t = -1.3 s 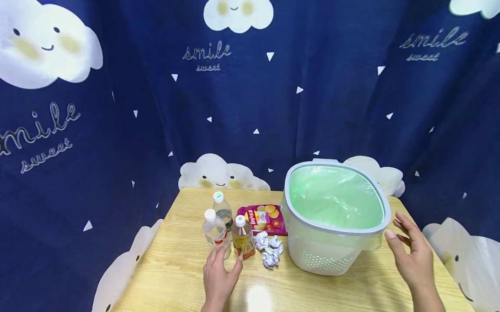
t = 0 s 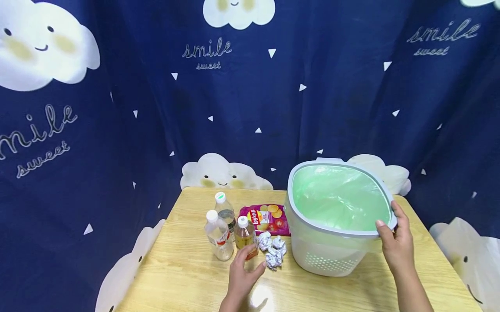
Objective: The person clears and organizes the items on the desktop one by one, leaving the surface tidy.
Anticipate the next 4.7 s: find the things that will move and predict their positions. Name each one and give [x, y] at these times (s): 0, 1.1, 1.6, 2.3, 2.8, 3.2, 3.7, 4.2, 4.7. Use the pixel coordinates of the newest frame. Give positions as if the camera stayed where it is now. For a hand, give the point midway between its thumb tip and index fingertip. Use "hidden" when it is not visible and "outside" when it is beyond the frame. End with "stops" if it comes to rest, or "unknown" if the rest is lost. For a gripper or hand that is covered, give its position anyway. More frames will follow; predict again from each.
crumpled white paper ball: [273, 259] [273, 259] [273, 258] [273, 257] [273, 257] [274, 258] [276, 261] [272, 250] [270, 238]
left hand: [264, 254] [272, 255] [274, 256] [276, 256] [278, 257] [276, 258] [278, 260] [275, 251] [272, 236]

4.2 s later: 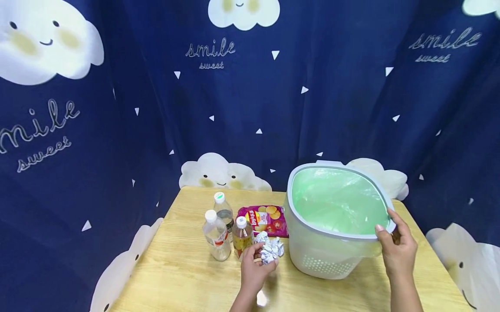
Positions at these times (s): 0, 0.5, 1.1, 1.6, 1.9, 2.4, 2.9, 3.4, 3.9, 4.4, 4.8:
crumpled white paper ball: [270, 251] [269, 239] [270, 218] [268, 208] [268, 203] [270, 194] [274, 184] [281, 175] [292, 170] [302, 171] [306, 171]
left hand: [273, 252] [271, 237] [273, 218] [270, 206] [269, 201] [271, 193] [276, 183] [283, 175] [294, 169] [305, 170] [309, 170]

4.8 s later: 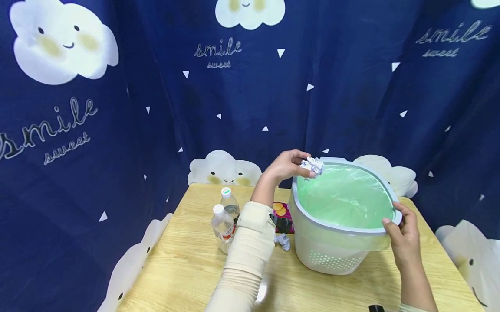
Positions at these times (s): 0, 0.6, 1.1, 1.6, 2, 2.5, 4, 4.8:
crumpled white paper ball: [312, 166] [317, 168] [330, 173] [331, 177] hidden hidden hidden hidden
left hand: [314, 166] [319, 165] [332, 171] [334, 175] [334, 168] [327, 170] [288, 203] [286, 224]

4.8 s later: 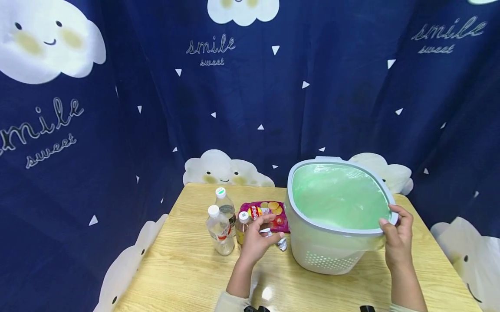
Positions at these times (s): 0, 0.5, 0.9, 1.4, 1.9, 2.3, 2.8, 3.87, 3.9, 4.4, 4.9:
left hand: [281, 224] [279, 231] [278, 233] [280, 239] [282, 242] [282, 243] [283, 243] [282, 238] [282, 238] [282, 240] [281, 246]

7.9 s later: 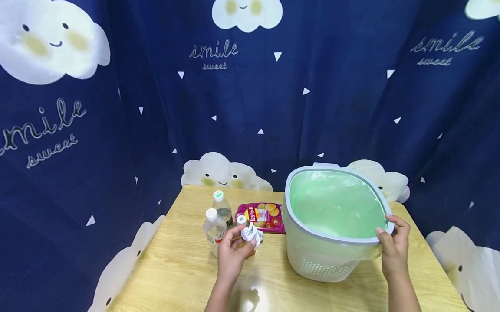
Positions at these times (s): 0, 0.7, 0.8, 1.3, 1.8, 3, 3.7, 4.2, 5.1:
crumpled white paper ball: [252, 236] [251, 229] [251, 227] [256, 225] [264, 218] [274, 201] [285, 181] [291, 170] [313, 170]
left hand: [253, 234] [251, 229] [252, 228] [257, 224] [265, 217] [275, 199] [283, 180] [291, 167] [315, 168]

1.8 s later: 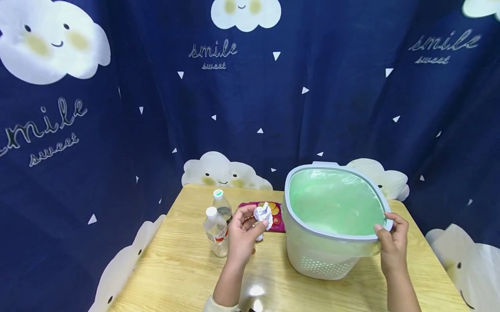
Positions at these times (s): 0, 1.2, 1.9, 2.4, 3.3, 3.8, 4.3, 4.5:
crumpled white paper ball: [263, 217] [273, 199] [284, 180] [290, 169] [312, 168] [309, 167] [313, 167] [315, 169]
left hand: [264, 215] [274, 197] [283, 179] [290, 166] [314, 167] [312, 166] [316, 167] [319, 168]

